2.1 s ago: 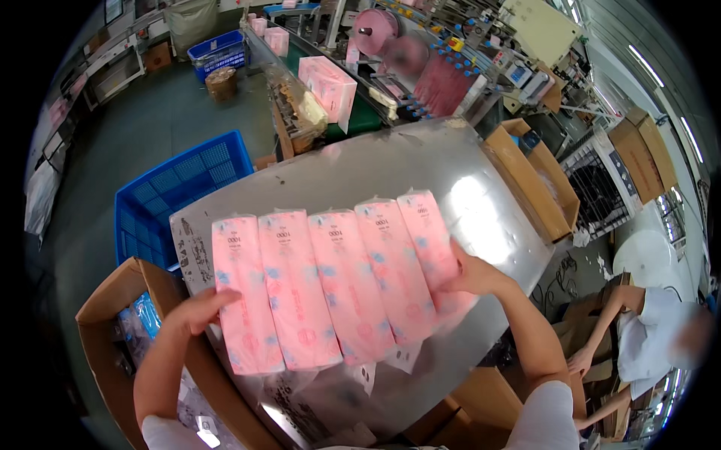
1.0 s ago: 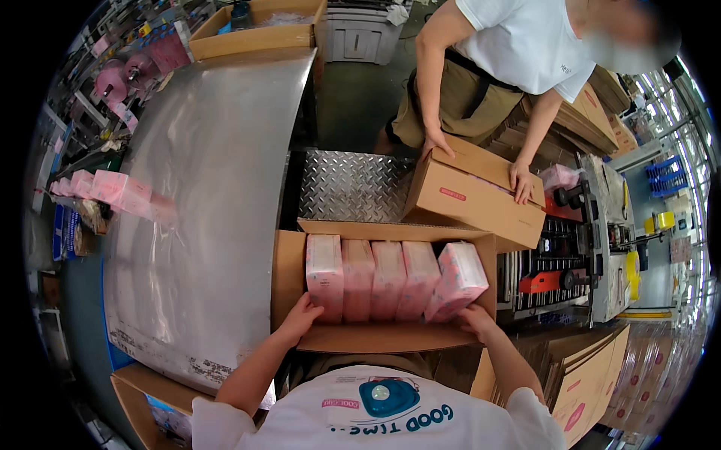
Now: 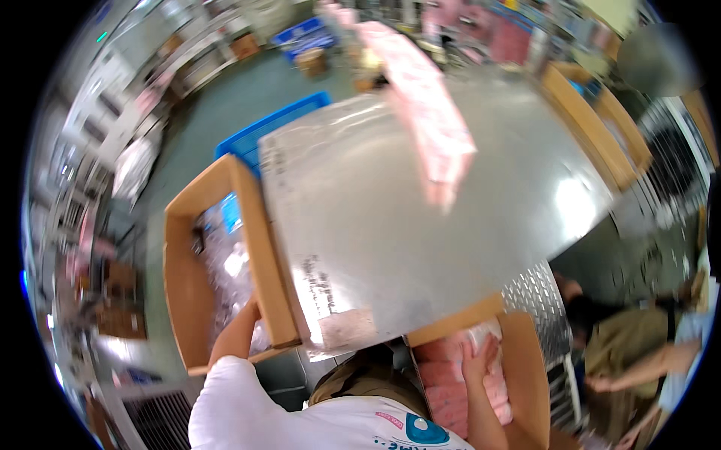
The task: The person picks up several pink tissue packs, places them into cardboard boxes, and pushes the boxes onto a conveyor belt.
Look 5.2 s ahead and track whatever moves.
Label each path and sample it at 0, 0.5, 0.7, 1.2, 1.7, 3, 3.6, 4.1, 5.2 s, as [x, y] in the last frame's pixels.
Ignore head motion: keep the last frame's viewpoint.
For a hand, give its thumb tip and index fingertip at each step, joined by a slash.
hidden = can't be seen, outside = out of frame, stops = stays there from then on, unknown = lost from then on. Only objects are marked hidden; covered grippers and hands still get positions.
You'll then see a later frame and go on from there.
bunch of pink tissue packs: [428, 107] [428, 107] [428, 107] [428, 107] [438, 116] [333, 206] [342, 206] [382, 208] [477, 397]
small clear plastic packet: hidden [209, 292] [239, 254] hidden hidden hidden hidden hidden hidden
left hand: [273, 301]/[272, 303] [203, 282]/[205, 279] [233, 250]/[240, 243] [477, 363]/[490, 354] [413, 62]/[402, 55] [313, 236]/[297, 211] [286, 206]/[265, 178] [292, 190]/[301, 200] [444, 352]/[458, 331]
right hand: [465, 345]/[491, 339] [479, 334]/[490, 327] [481, 345]/[487, 340] [528, 336]/[529, 324] [443, 132]/[454, 98] [429, 105]/[458, 83] [370, 87]/[396, 69] [463, 183]/[471, 189] outside

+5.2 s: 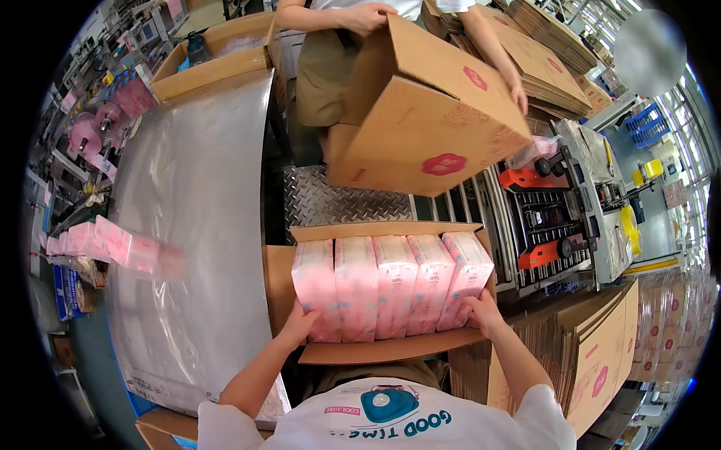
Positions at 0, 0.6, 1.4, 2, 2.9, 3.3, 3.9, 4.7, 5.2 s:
bunch of pink tissue packs: [391, 287] [383, 292] [472, 273] [471, 248] hidden hidden hidden hidden hidden
cardboard box with red logo: [383, 295] [383, 295] [460, 273] [469, 265] [529, 207] [556, 202] [571, 222] [571, 222] hidden
cardboard box with red logo: [603, 360] [603, 360] [603, 360] [603, 360] [603, 360] [603, 360] [599, 368] [523, 335] [433, 290]
left hand: [320, 313]/[309, 290] [351, 284]/[338, 243] [359, 314]/[341, 291] [420, 233]/[416, 227] [459, 215]/[438, 198] [497, 218]/[480, 203] [345, 290]/[339, 291] [392, 312]/[385, 278] [387, 324]/[373, 322]
right hand: [464, 298]/[467, 289] [400, 269]/[419, 243] [520, 279]/[523, 281] [485, 286]/[498, 251] [520, 214]/[530, 203] [546, 214]/[554, 207] [563, 353]/[583, 330] unknown

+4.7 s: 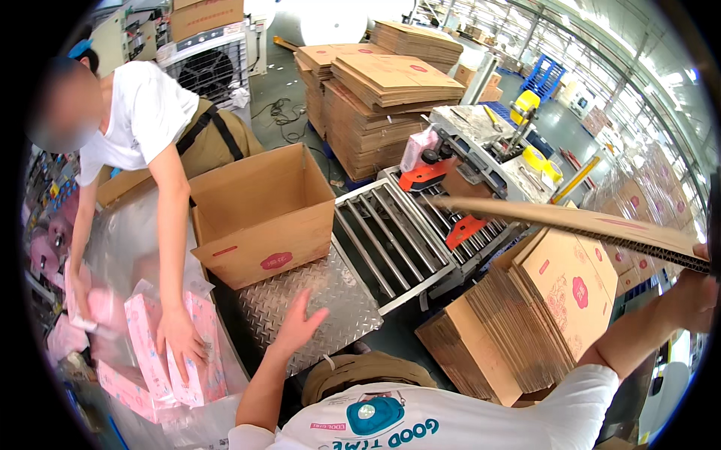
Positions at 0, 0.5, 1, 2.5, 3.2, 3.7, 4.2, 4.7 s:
cardboard box with red logo: [465, 296] [359, 290] [361, 283] [311, 286] [339, 299] [342, 283] [317, 307] [315, 296]
left hand: [324, 314]/[308, 290] [311, 314]/[298, 315] [275, 288]/[263, 277] [239, 306]/[224, 295] [282, 336]/[266, 331] [282, 338]/[279, 336] [252, 403]/[253, 416] [293, 379]/[298, 374]

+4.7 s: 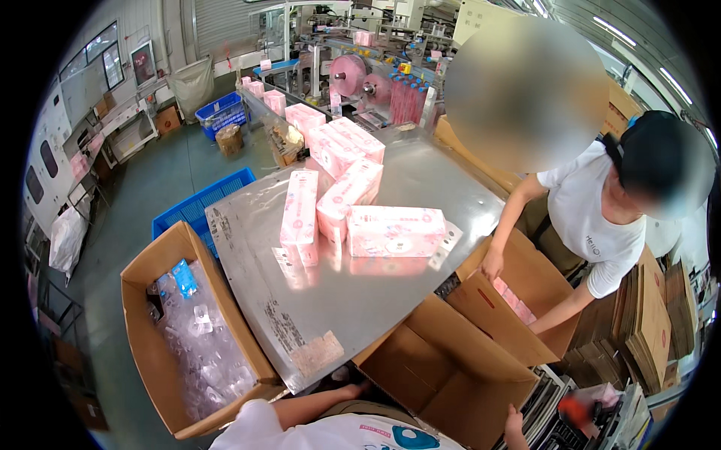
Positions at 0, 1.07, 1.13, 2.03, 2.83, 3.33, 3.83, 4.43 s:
small clear plastic packet: hidden hidden hidden [207, 335] hidden hidden [278, 311] hidden
left hand: [363, 376]/[366, 377] [254, 349]/[246, 340] [249, 351]/[243, 345] [200, 325]/[206, 325] [242, 363]/[235, 366] [238, 354]/[235, 362] [268, 307]/[278, 298] [485, 363]/[476, 359]
right hand: [512, 404]/[510, 406] [520, 407]/[526, 411] [520, 403]/[523, 409] [516, 398]/[518, 400] [511, 396]/[507, 393] [515, 396]/[511, 394] [508, 400]/[507, 394] [506, 404]/[500, 408]

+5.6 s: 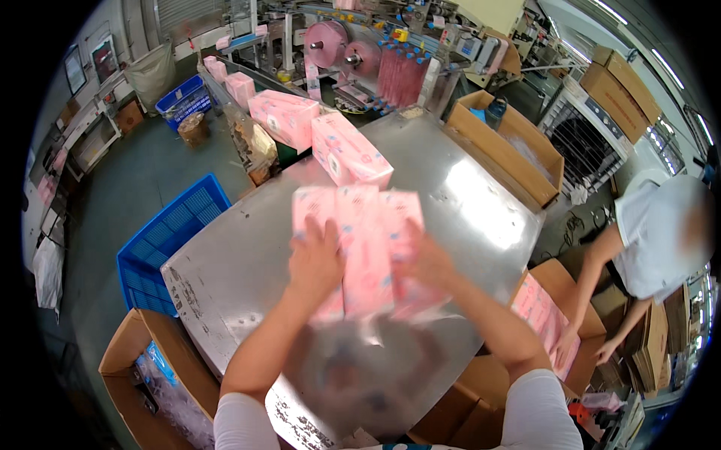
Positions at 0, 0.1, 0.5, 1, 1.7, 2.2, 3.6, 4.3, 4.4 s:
bunch of pink tissue packs: [360, 250] [317, 275] [252, 291] [279, 302] [319, 316] [530, 414] [468, 418] stops
bunch of pink tissue packs: hidden hidden hidden hidden [321, 164] [321, 164] [321, 164] [407, 204] [404, 206]
left hand: [337, 256]/[327, 222] [290, 285]/[271, 252] [242, 316]/[206, 282] unknown
right hand: [398, 268]/[415, 219] [357, 288]/[371, 234] [384, 172]/[403, 144] [393, 161]/[404, 129] [416, 279]/[407, 289] outside/[553, 445] [467, 434]/[477, 426] [432, 191]/[448, 182] [428, 190]/[443, 182]

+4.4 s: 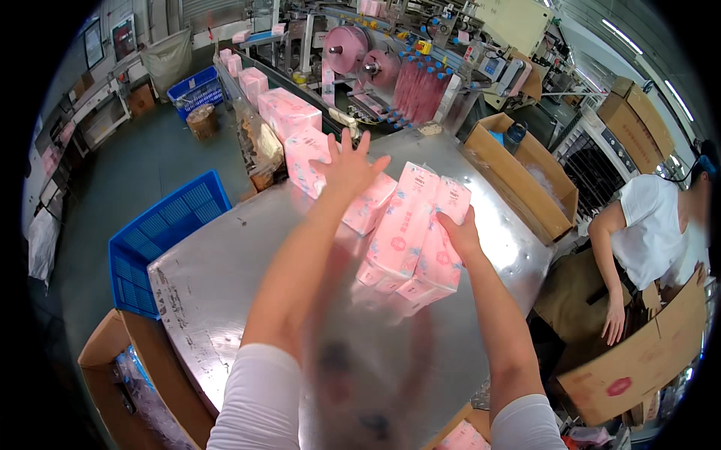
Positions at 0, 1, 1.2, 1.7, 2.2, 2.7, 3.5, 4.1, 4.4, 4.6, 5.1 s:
cardboard box with red logo: [462, 430] [462, 430] [462, 430] [462, 430] [462, 430] [462, 430] [462, 430] outside outside outside outside
bunch of pink tissue packs: [415, 231] [269, 318] [284, 329] [303, 330] [373, 363] outside outside outside outside outside outside
left hand: [383, 169]/[367, 160] [224, 331]/[193, 292] [235, 363]/[202, 322] [211, 340]/[213, 328] [262, 348]/[270, 337] outside outside/[492, 439] outside/[411, 449] outside outside/[463, 445] outside
right hand: [441, 216]/[456, 207] [324, 225]/[347, 182] [337, 309]/[342, 257] [379, 234]/[397, 186] [479, 353]/[462, 354] outside outside outside outside outside outside

